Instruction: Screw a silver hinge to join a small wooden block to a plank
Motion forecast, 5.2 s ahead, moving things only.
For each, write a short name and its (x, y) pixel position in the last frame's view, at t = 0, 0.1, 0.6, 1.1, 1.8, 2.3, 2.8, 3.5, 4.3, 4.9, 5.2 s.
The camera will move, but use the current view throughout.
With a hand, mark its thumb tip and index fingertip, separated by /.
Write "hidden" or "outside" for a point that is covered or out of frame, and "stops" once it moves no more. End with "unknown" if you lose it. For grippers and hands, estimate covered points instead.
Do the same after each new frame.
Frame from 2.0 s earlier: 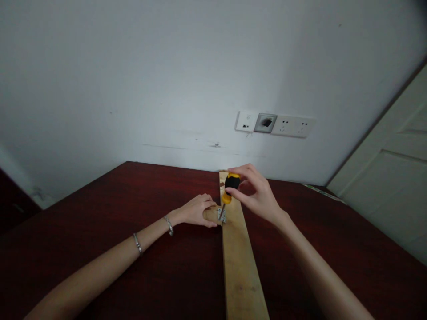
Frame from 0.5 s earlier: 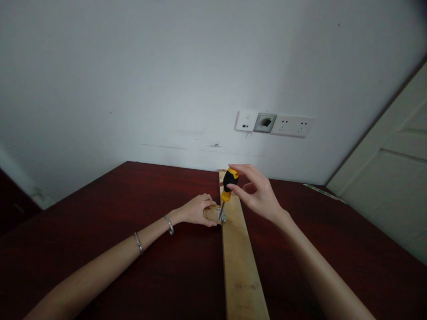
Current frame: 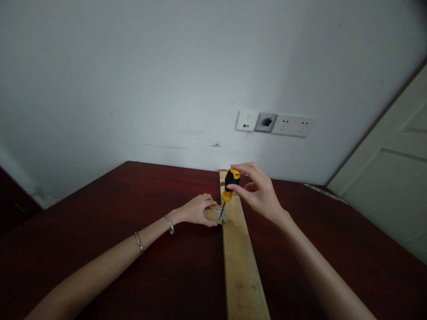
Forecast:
yellow and black screwdriver: (229, 190) (229, 190) (231, 188) (262, 182) (249, 203) (248, 203) (248, 202) (251, 199) (271, 182) (256, 171) (248, 167)
wooden plank with hinged small block: (238, 244) (238, 244) (238, 244) (238, 244) (238, 244) (238, 244) (238, 242) (238, 240) (238, 238) stops
left hand: (215, 228)/(218, 208) (215, 228)/(218, 208) (216, 228)/(219, 208) (215, 229)/(218, 208) (222, 192)/(215, 195) (228, 190)/(226, 192) (224, 189)/(224, 194) (224, 188)/(228, 188) (225, 186)/(226, 181) stops
right hand: (230, 187)/(229, 169) (230, 187)/(229, 169) (233, 183)/(233, 165) (259, 162)/(260, 161) (239, 187)/(242, 191) (239, 185)/(240, 190) (239, 184)/(240, 187) (243, 180)/(242, 183) (266, 161)/(265, 162) (259, 158)/(258, 142) (252, 158)/(256, 137)

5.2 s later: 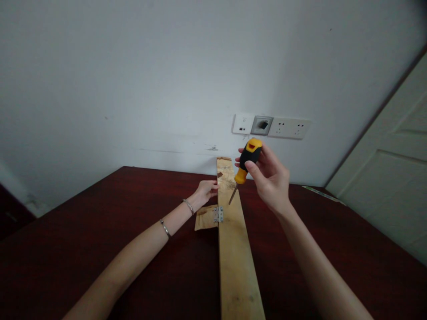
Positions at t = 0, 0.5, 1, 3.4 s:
yellow and black screwdriver: (243, 172) (234, 174) (232, 176) (228, 183)
right hand: (246, 162)/(251, 140) (237, 167)/(240, 146) (234, 170)/(238, 150) (234, 173)/(229, 158)

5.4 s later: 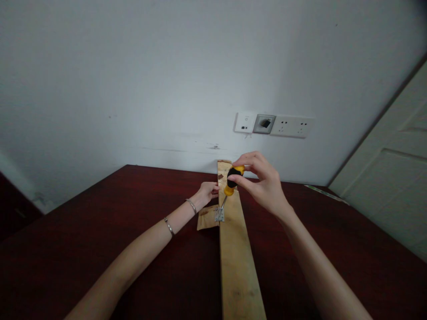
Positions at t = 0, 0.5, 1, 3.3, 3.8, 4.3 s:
right hand: (232, 175)/(232, 167) (233, 176)/(236, 168) (234, 178)/(233, 166) (227, 183)/(229, 161) (227, 179)/(228, 160) (228, 178)/(231, 159)

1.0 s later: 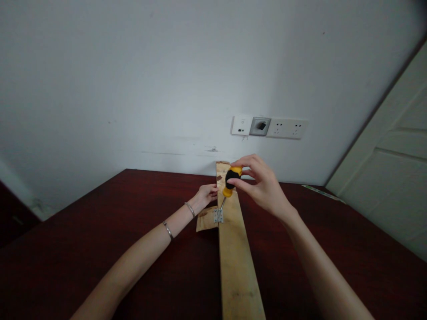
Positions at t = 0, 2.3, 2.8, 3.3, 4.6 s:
right hand: (231, 180)/(230, 168) (225, 185)/(226, 163) (225, 181)/(225, 162) (225, 180)/(227, 162) (226, 183)/(220, 165)

